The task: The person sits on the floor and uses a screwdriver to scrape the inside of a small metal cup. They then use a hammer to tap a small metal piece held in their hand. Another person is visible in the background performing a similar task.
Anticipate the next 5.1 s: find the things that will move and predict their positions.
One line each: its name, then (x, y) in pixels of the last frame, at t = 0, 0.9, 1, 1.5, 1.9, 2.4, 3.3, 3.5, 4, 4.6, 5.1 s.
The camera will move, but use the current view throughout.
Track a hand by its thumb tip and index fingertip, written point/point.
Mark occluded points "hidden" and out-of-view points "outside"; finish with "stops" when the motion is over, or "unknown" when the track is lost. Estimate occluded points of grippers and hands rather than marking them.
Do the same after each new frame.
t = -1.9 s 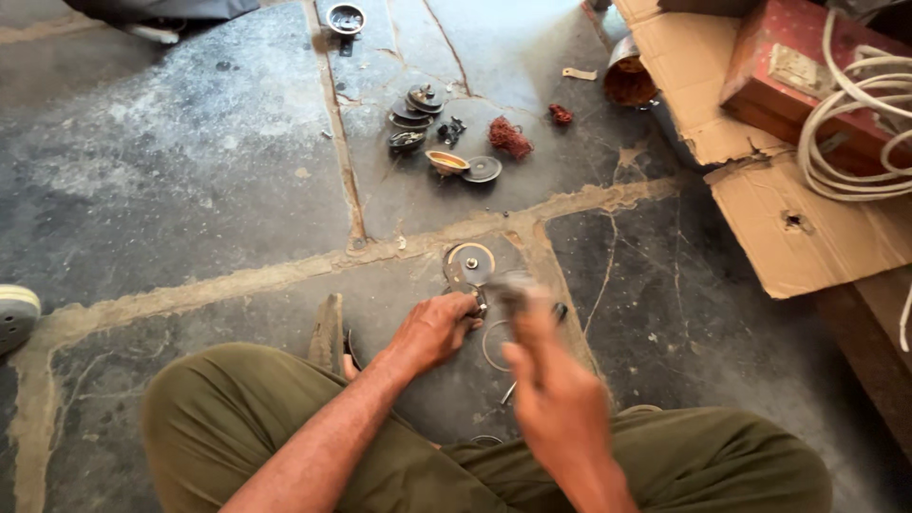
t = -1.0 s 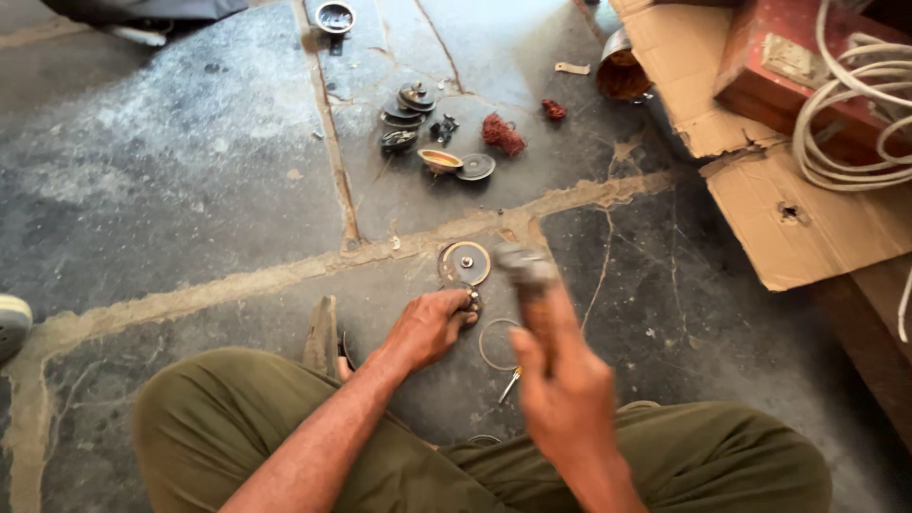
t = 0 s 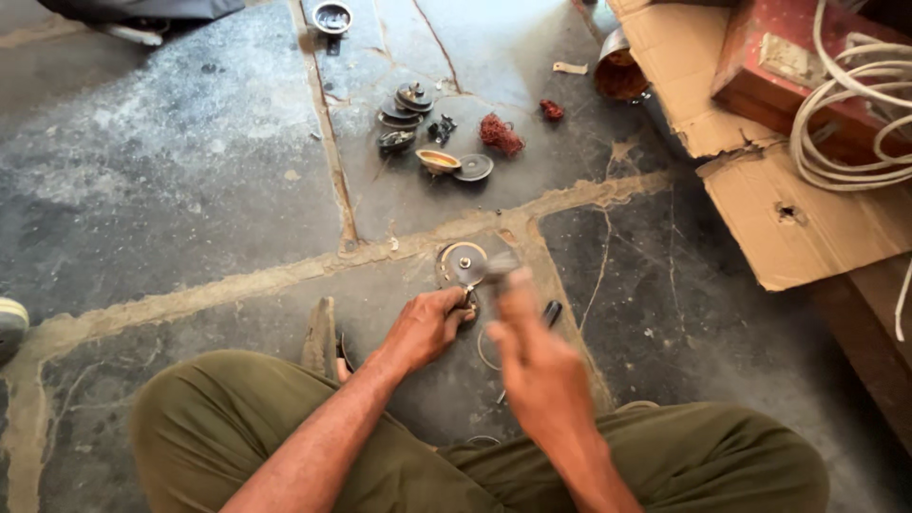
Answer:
ball-peen hammer with wooden handle: (513, 311) (559, 306) (497, 310) (493, 308) (514, 303) (522, 301) (547, 300) (500, 297) (493, 307) (519, 301) (534, 298)
right hand: (497, 331)/(520, 280) (526, 315)/(563, 263) (495, 317)/(519, 270) (490, 324)/(509, 271) (497, 320)/(524, 268) (506, 323)/(523, 287) (522, 307)/(541, 274) (496, 312)/(516, 269) (491, 319)/(508, 278) (508, 317)/(525, 272) (529, 303)/(544, 273)

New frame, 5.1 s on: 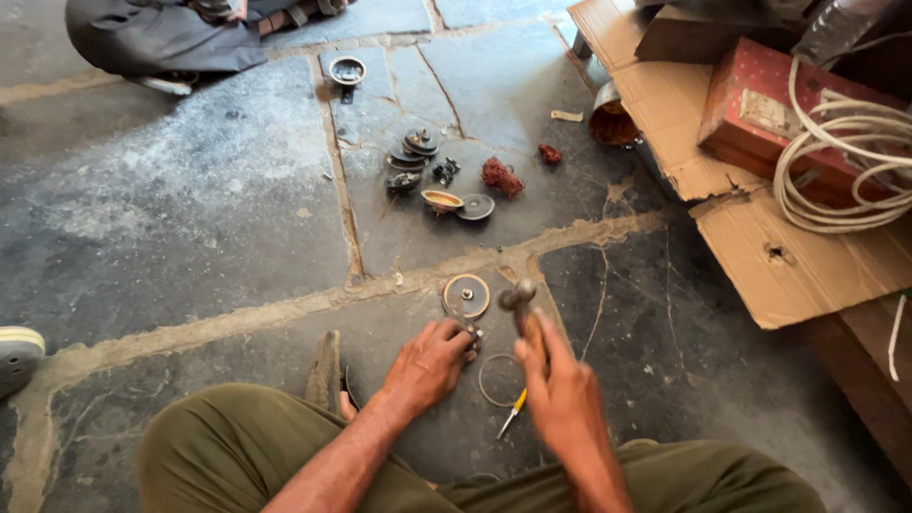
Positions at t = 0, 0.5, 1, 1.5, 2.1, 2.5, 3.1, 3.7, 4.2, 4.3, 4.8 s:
ball-peen hammer with wooden handle: (533, 336) (541, 348) stops
thin metal punch: (476, 335) (473, 319) (463, 332) (469, 351) (476, 373) (480, 386) (477, 386) (490, 358) (479, 358) (477, 357) (460, 367)
dark round metal housing with bracket: (463, 345) (461, 337) (458, 331) (474, 351) (474, 363) (468, 361) (454, 350) stops
left hand: (472, 357)/(470, 344) (459, 348)/(463, 336) (456, 310)/(440, 294) (480, 327)/(464, 301) (488, 344)/(473, 323) (481, 332)/(466, 323) (466, 314)/(444, 312) (458, 328)/(437, 319) (459, 339)/(441, 321) (459, 340)/(443, 323) (465, 387)/(464, 359)
right hand: (526, 343)/(541, 314) (496, 327)/(520, 284) (468, 342)/(468, 328) (508, 353)/(488, 333) (490, 381)/(494, 380) (497, 414)/(492, 390) (509, 435)/(499, 388) (492, 360)/(495, 356) (467, 359)/(478, 355) (463, 358)/(475, 356) (462, 367)/(473, 363)

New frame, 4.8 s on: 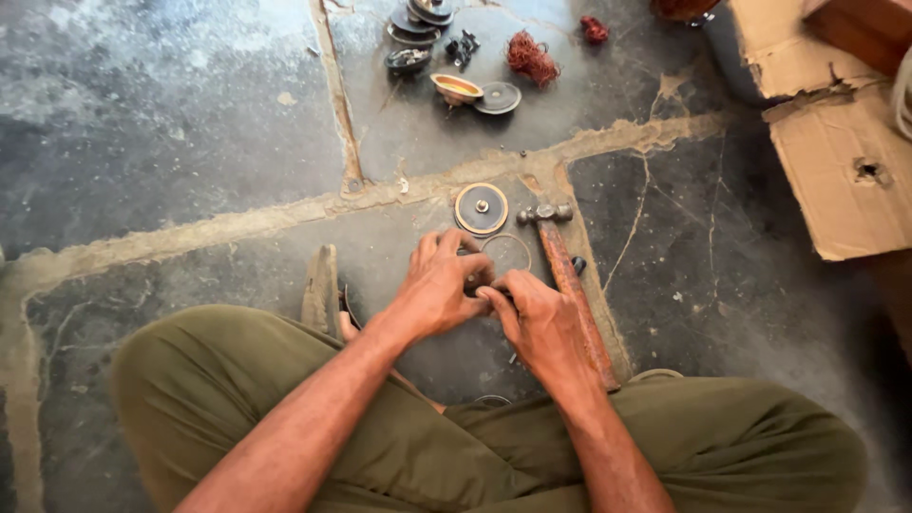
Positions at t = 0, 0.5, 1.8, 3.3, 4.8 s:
ball-peen hammer with wooden handle: (569, 282) (565, 281) (585, 269) (552, 322) (505, 308)
thin metal punch: (482, 291) (486, 282) (479, 272) (472, 258) hidden
left hand: (485, 310)/(485, 280) (483, 306)/(477, 293) (478, 294)/(474, 283) (475, 287)/(477, 276) (468, 277)/(466, 267)
right hand: (485, 292)/(497, 288) (546, 289)/(576, 257) (582, 270)/(586, 256) (537, 384)/(569, 318) (517, 357)/(545, 288)

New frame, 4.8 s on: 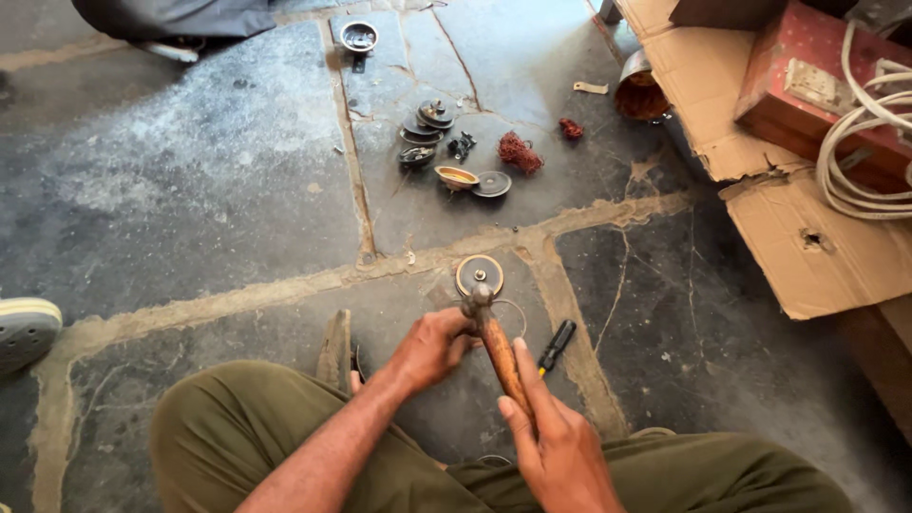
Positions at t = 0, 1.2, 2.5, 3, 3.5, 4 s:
ball-peen hammer with wooden handle: (504, 363) (546, 354) (550, 349) (561, 344) (575, 336) (573, 334)
right hand: (512, 403)/(534, 339) (529, 392)/(564, 330) (543, 392)/(578, 331) (550, 391)/(588, 327) (561, 388)/(602, 325) (552, 378)/(599, 320)

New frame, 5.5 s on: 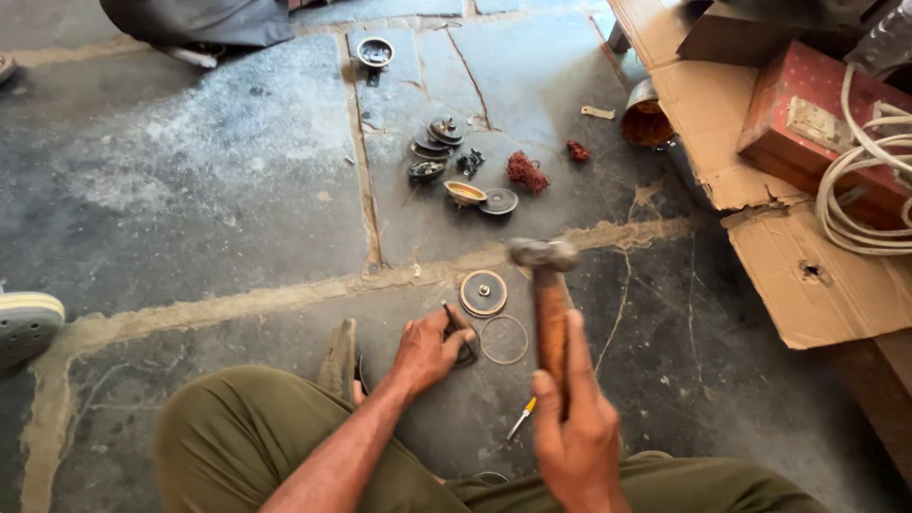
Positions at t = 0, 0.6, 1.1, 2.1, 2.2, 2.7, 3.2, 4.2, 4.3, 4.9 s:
ball-peen hammer with wooden handle: (551, 335) (565, 356) (515, 367) (514, 368) (529, 365) (538, 365) (536, 365) (522, 364) (532, 360) (602, 343)
thin metal punch: (447, 311) (467, 326) (485, 332) (478, 330) (478, 327) (480, 326) (480, 328) (477, 325) (476, 324) (470, 319)
left hand: (469, 331)/(463, 326) (477, 347)/(472, 342) (487, 350)/(481, 341) (481, 347)/(469, 347) (481, 349)/(470, 348) (482, 349)/(472, 347) (481, 347)/(472, 344) (480, 343)/(472, 343) stops
right hand: (542, 376)/(579, 320) (558, 388)/(590, 337) (517, 400)/(533, 343) (519, 412)/(536, 352) (528, 410)/(551, 349) (532, 411)/(558, 350) (538, 410)/(556, 351) (522, 409)/(539, 348) (526, 406)/(552, 346) (586, 354)/(615, 330)

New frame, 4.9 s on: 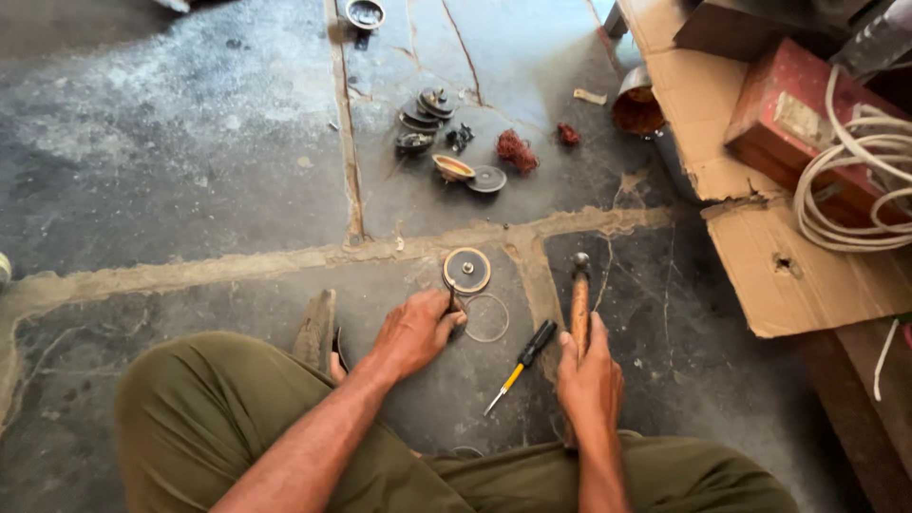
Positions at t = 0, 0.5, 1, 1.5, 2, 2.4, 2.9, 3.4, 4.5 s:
ball-peen hammer with wooden handle: (580, 325) (552, 329) (552, 329) (552, 329) (552, 329) (552, 329) (551, 334) (575, 322) (506, 350)
thin metal punch: (453, 296) (480, 321) (514, 315) (477, 328) (461, 330) (456, 328) (447, 311) (449, 310) (457, 305)
black and yellow screwdriver: (520, 365) (491, 332) (484, 354) stops
left hand: (460, 317)/(452, 315) (470, 340)/(470, 330) (434, 321)/(448, 278) (439, 338)/(433, 291) (442, 329)/(437, 294) (451, 348)/(465, 296) (448, 329)/(449, 318) stops
right hand: (565, 335)/(594, 312) (482, 332)/(486, 312) (517, 312)/(524, 301) (487, 326)/(497, 311) (462, 336)/(467, 327) (458, 335)/(461, 318) (518, 311)/(536, 285) (553, 311)/(570, 303) (483, 385)/(516, 322)

